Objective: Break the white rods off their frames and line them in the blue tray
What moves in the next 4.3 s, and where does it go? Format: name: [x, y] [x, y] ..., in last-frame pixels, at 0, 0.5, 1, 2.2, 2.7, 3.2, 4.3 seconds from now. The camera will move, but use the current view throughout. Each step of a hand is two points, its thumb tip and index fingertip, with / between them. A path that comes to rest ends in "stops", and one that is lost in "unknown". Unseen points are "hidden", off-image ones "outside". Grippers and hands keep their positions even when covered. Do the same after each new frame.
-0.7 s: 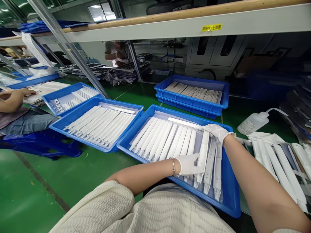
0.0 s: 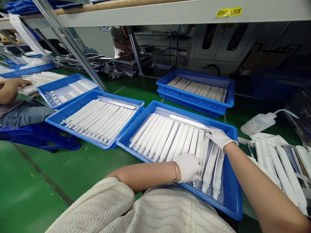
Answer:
pair of white plastic rods: [201, 155] [202, 156] [205, 165] stops
pair of white plastic rods: [190, 144] [190, 144] [189, 144] [215, 147] [205, 135] [214, 154] [219, 149]
left hand: [203, 181]/[198, 171] [203, 185]/[199, 177] [204, 168]/[204, 168] [212, 197]/[224, 193] [207, 183]/[205, 177] [190, 217]/[202, 207] [203, 184]/[203, 166]
right hand: [207, 134]/[206, 132] [209, 134]/[206, 133] [190, 128]/[191, 128] [218, 106]/[217, 111] [186, 162]/[180, 156] [234, 101]/[229, 108] [228, 131]/[224, 126]

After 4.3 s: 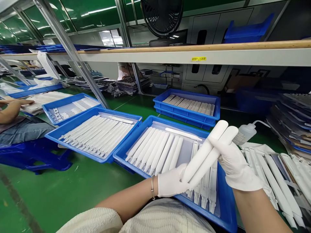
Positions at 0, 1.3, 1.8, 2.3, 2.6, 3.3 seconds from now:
pair of white plastic rods: [207, 157] [208, 150] [198, 148] [196, 146] [198, 145] [203, 152]
left hand: [194, 191]/[195, 175] [188, 165]/[185, 159] [165, 139]/[169, 140] [164, 139]/[167, 138] [163, 141]/[168, 140] [172, 164]/[184, 155]
right hand: [210, 139]/[209, 135] [204, 153]/[202, 144] [203, 156]/[204, 141] [208, 148]/[208, 139] [215, 146]/[216, 138] [225, 132]/[223, 136]

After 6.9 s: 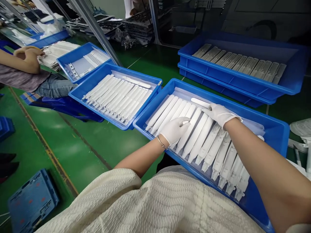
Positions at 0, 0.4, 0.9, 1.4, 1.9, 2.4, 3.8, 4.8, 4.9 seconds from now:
pair of white plastic rods: [194, 134] [213, 137] [247, 153] [259, 150] [305, 163] [304, 154] [308, 141] outside outside
left hand: [189, 124]/[189, 121] [204, 146]/[203, 138] [228, 197]/[234, 186] [225, 195]/[229, 182] [224, 196]/[229, 182] [220, 170]/[222, 155] [224, 157]/[217, 147] [236, 174]/[228, 161] [234, 175]/[227, 161]
right hand: [202, 110]/[208, 111] [215, 98]/[221, 105] [243, 95]/[243, 102] unknown

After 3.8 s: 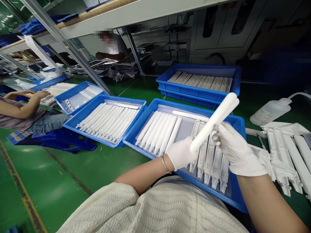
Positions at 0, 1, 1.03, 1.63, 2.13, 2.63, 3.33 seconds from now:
pair of white plastic rods: [214, 122] [213, 132] [213, 132] [206, 135] [205, 131] [190, 129] [181, 135]
left hand: [198, 152]/[194, 146] [201, 160]/[200, 154] [200, 162]/[199, 154] [190, 159]/[188, 153] [184, 151]/[179, 148] [184, 155]/[179, 139] [184, 159]/[180, 145]
right hand: [216, 124]/[213, 124] [195, 137]/[199, 139] [198, 134]/[201, 136] [221, 118]/[218, 117] [222, 118]/[225, 125] [201, 106]/[203, 111] [185, 118]/[189, 118]

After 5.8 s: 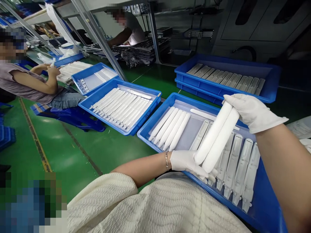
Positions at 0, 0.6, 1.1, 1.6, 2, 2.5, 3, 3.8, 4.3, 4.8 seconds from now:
pair of white plastic rods: [216, 137] [226, 129] [228, 144] [228, 142] [235, 139] [239, 136] [239, 137] [236, 132] [239, 141] [229, 138]
left hand: [209, 180]/[216, 175] [214, 180]/[213, 177] [204, 196]/[213, 193] [208, 194]/[217, 188] [221, 178]/[215, 153] [221, 165]/[220, 154] [220, 173]/[216, 166] [221, 164]/[212, 152] [232, 178]/[226, 163] [220, 169]/[210, 161]

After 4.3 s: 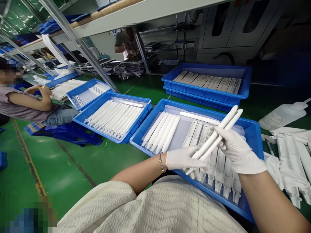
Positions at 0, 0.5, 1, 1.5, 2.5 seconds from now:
pair of white plastic rods: [216, 135] [208, 133] [206, 139] [208, 134] [186, 132]
left hand: [210, 169]/[209, 157] [201, 162]/[195, 157] [192, 162]/[190, 154] [187, 155]/[181, 150] [179, 153]/[175, 138]

